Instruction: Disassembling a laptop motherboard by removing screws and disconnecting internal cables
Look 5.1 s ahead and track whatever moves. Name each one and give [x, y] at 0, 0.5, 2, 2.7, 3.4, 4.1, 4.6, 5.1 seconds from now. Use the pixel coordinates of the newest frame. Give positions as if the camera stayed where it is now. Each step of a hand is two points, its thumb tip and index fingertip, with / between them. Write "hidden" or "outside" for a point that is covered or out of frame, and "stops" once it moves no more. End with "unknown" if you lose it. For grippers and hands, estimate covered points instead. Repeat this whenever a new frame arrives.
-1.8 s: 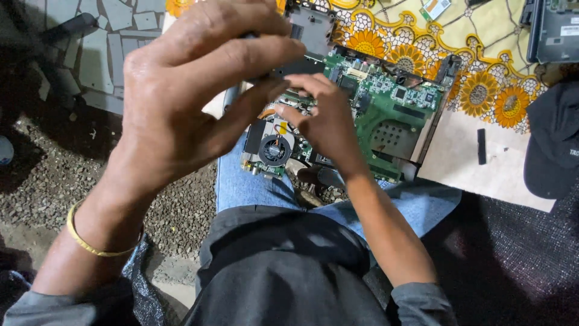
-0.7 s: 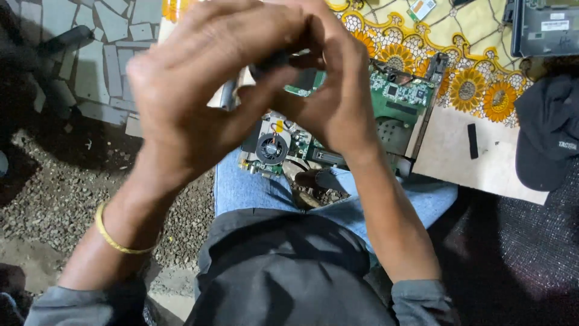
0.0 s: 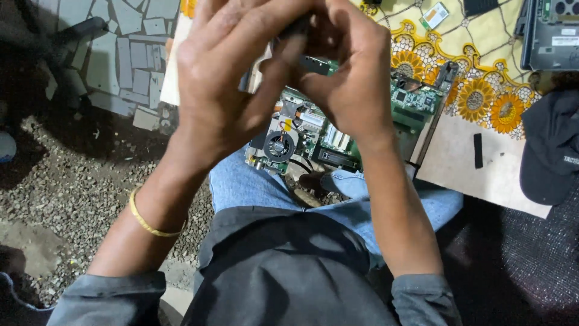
black-handled screwdriver: [289, 34] [289, 52] hidden [296, 72] [297, 72] [304, 77] [295, 111] [279, 96]
left hand: [303, 43]/[308, 4] [313, 42]/[313, 15] [311, 76]/[332, 28] [306, 84]/[309, 38] [305, 84]/[309, 41] [308, 89]/[314, 44] [306, 117]/[318, 83] [297, 125]/[307, 104]
right hand: [271, 64]/[282, 14] [270, 67]/[277, 19] [284, 92]/[294, 71] [284, 106]/[291, 72] [281, 109]/[292, 71] [286, 112]/[299, 78] [281, 141]/[281, 100] [265, 141]/[281, 87]

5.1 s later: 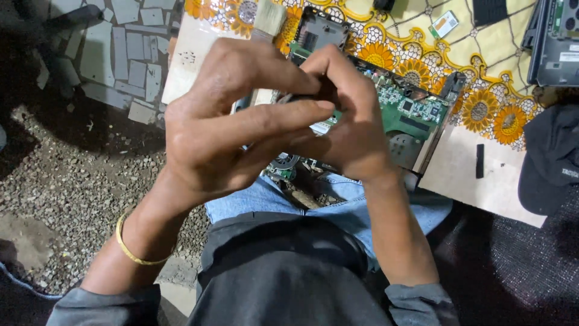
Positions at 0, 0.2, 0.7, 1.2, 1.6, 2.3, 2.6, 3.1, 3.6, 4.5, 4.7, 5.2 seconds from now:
black-handled screwdriver: [294, 100] [286, 122] [288, 112] [290, 103] [291, 95] [296, 110] [297, 116] [300, 125] [297, 118] [362, 92] [363, 89] [368, 89]
left hand: [313, 130]/[325, 110] [291, 134]/[307, 115] [331, 132]/[323, 122] [327, 118]/[336, 79] [316, 112]/[323, 79] [300, 119]/[325, 96] [331, 143]/[335, 123] [315, 143]/[335, 127] [308, 137]/[324, 128] [370, 98]/[385, 64] [369, 96]/[386, 60] [371, 92]/[387, 59]
right hand: [276, 143]/[296, 90] [278, 141]/[289, 97] [269, 131]/[275, 96] [293, 140]/[295, 108] [279, 126]/[287, 92] [282, 128]/[297, 86] [283, 141]/[300, 97] [288, 145]/[301, 120] [274, 124]/[308, 106] [339, 113]/[368, 80] [339, 110]/[367, 78] [338, 107]/[369, 69]

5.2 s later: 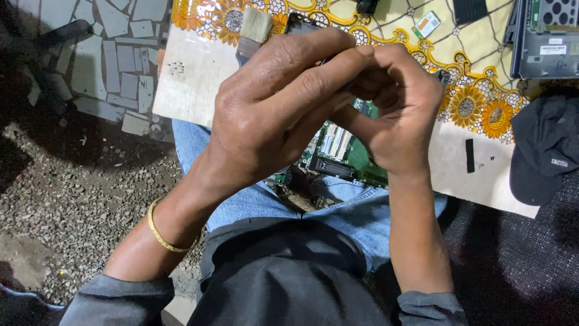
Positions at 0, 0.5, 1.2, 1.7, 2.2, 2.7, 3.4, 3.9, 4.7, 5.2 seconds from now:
black-handled screwdriver: [348, 87] [350, 105] [349, 120] hidden hidden hidden [329, 155] hidden hidden hidden
left hand: [351, 90]/[363, 57] [350, 108]/[363, 76] [348, 124]/[363, 92] [363, 140]/[378, 107] [368, 139]/[383, 106] [364, 137]/[382, 106] [374, 186]/[391, 174] [375, 171]/[421, 159] [369, 165]/[404, 144] [382, 195]/[415, 174]
right hand: [323, 106]/[349, 67] [322, 127]/[348, 86] [324, 139]/[348, 102] [337, 146]/[362, 118] [337, 148]/[365, 117] [337, 148]/[365, 116] [319, 163]/[343, 138] [353, 189]/[362, 142] [351, 175]/[375, 127] [340, 165]/[347, 146]

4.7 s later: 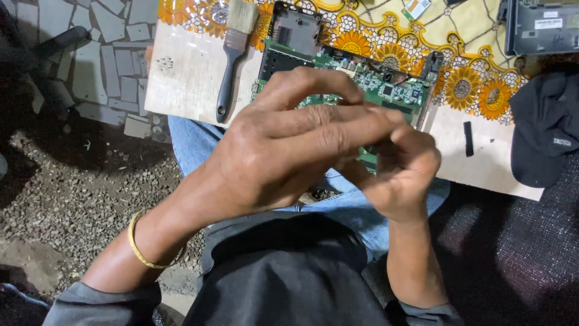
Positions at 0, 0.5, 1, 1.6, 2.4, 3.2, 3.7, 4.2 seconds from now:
left hand: [353, 152]/[384, 127] [367, 182]/[398, 159] [366, 179]/[396, 160] [368, 194]/[394, 177] [333, 184]/[366, 172] [357, 173]/[383, 150] [354, 88]/[362, 53] [354, 87]/[364, 51]
right hand: [341, 165]/[362, 114] [329, 155]/[335, 136] [331, 170]/[340, 146] [352, 189]/[359, 168] [331, 169]/[355, 155] [332, 164]/[361, 143] [314, 94]/[336, 80] [314, 92]/[336, 71]

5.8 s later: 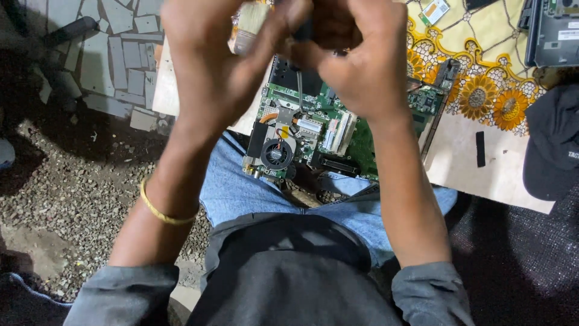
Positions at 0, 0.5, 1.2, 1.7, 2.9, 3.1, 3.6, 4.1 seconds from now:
black-handled screwdriver: [300, 53] [342, 119] [343, 102] [329, 99] [328, 87] [327, 85] hidden hidden
left hand: [306, 7]/outside [343, 120]/[369, 88] [365, 129]/[369, 120] [358, 112]/[358, 80] [346, 118]/[384, 75] [366, 117]/[372, 76] [355, 112]/[364, 90] [348, 113]/[371, 82]
right hand: [282, 47]/[293, 23] [324, 135]/[331, 106] [312, 114]/[358, 85] [299, 110]/[325, 74] [316, 134]/[333, 87] [308, 110]/[344, 87] [309, 99]/[330, 66] [315, 122]/[332, 82]

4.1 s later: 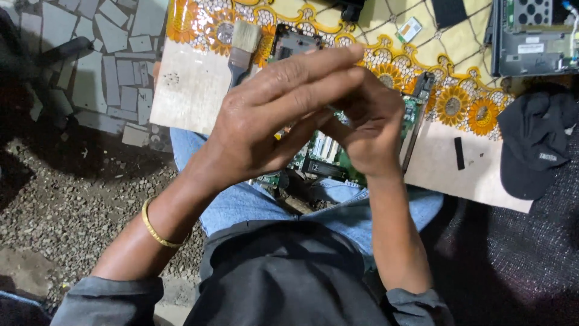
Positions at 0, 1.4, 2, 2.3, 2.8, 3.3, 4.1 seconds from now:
left hand: [337, 109]/[358, 78] [335, 115]/[355, 84] [334, 116]/[357, 86] [337, 118]/[359, 88] [336, 141]/[354, 118] [366, 130]/[365, 105] [347, 135]/[348, 124]
right hand: [307, 120]/[321, 81] [332, 133]/[334, 92] [342, 142]/[331, 101] [345, 143]/[333, 98] [307, 140]/[331, 116] [303, 104]/[323, 90] [303, 118]/[314, 84]

